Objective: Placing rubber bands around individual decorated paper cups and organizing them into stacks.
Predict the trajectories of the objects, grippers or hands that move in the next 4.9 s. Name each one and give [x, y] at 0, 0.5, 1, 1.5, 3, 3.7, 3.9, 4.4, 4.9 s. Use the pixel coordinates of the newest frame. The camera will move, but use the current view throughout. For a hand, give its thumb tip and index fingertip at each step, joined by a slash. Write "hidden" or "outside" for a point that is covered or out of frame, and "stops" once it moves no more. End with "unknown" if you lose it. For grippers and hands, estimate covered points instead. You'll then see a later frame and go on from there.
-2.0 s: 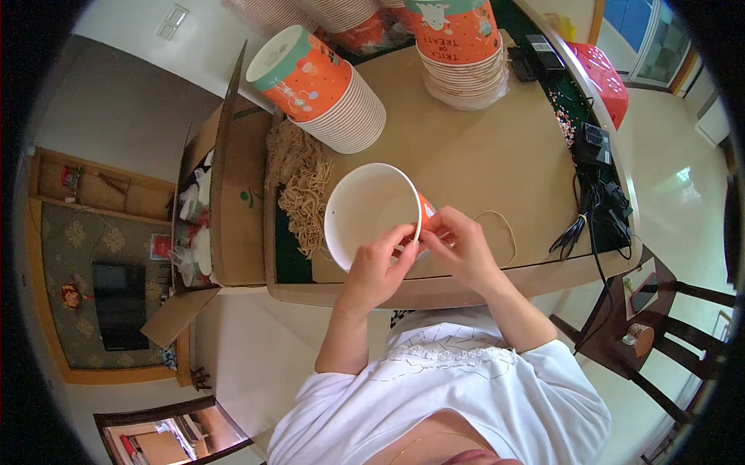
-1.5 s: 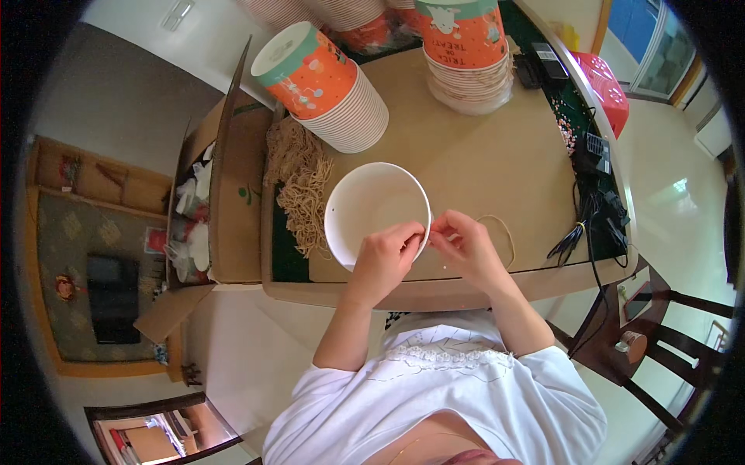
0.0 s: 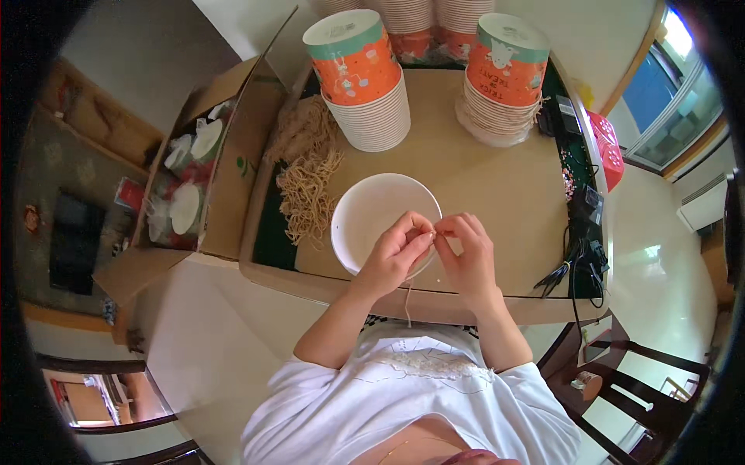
orange paper cup with white interior: [385, 224] [387, 219] [390, 214] [391, 209] [391, 201] [390, 208] stops
piece of beige twine: [410, 287] [392, 304] [445, 222] [443, 214] [434, 207] [438, 204] [429, 210] [432, 212] [432, 216]
left hand: [432, 237]/[429, 236] [430, 246]/[428, 240] [430, 246]/[445, 227] [431, 242]/[443, 222] [421, 224]/[430, 213] [434, 212]/[436, 215] [425, 199]/[431, 204] [426, 214]/[426, 213] [427, 213]/[430, 214]
right hand: [438, 236]/[440, 228] [444, 229]/[444, 226] [449, 219]/[450, 213] [448, 218]/[449, 213] [442, 206]/[443, 203] [444, 205]/[443, 196] [439, 212]/[438, 197] [436, 220]/[435, 200] [438, 217]/[439, 212]

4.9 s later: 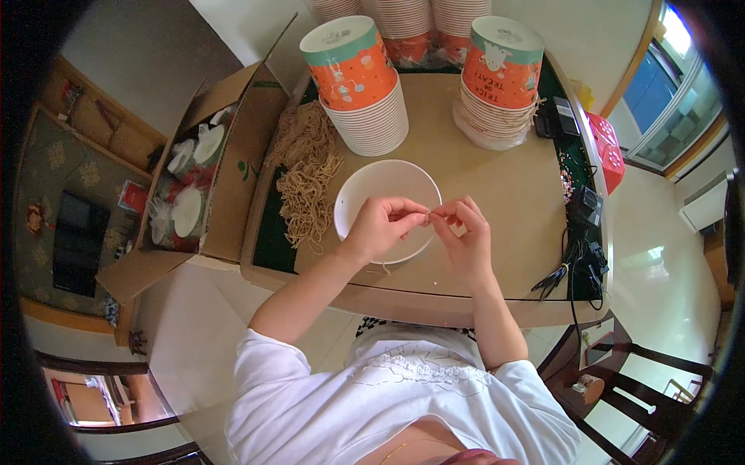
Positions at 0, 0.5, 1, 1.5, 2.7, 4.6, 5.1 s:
orange paper cup with white interior: [388, 210] [387, 216] [397, 216] [400, 216] [396, 232] stops
left hand: [422, 216]/[425, 217] [415, 222]/[415, 221] [419, 228]/[419, 225] [421, 229]/[418, 227] [425, 225]/[419, 224] [415, 231]/[407, 209] [404, 222]/[395, 206]
right hand: [433, 219]/[434, 215] [435, 226]/[436, 216] [436, 235]/[437, 226] [432, 238]/[436, 231] [440, 231]/[443, 229] [437, 235]/[441, 230] [436, 236]/[442, 232]

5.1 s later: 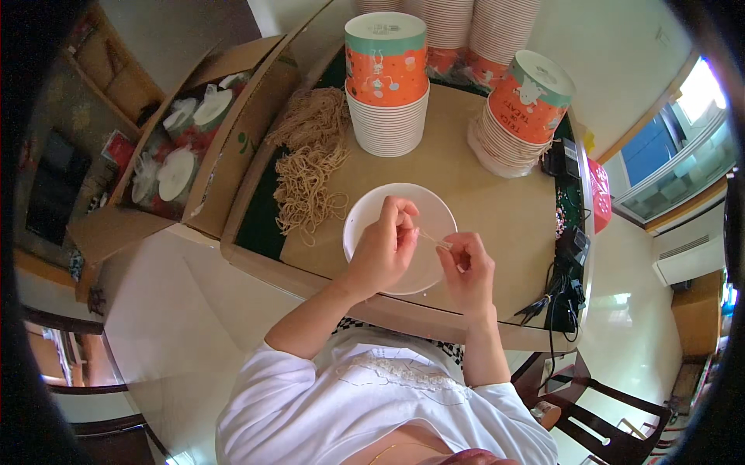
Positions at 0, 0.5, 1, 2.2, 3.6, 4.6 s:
orange paper cup with white interior: [399, 237] [402, 238] [402, 235] [400, 233] [403, 238] [383, 248]
piece of beige twine: [430, 237] [432, 239] [438, 237] [438, 233] [448, 249] [427, 246]
left hand: [414, 231]/[409, 213] [418, 234]/[417, 219] [432, 234]/[427, 231] [428, 232]/[423, 228] [406, 224]/[409, 235] [418, 246]/[416, 244]
right hand: [441, 249]/[447, 247] [435, 251]/[438, 239] [442, 245]/[449, 241] [444, 244]/[451, 243] [455, 247]/[460, 236] [431, 265]/[438, 247]

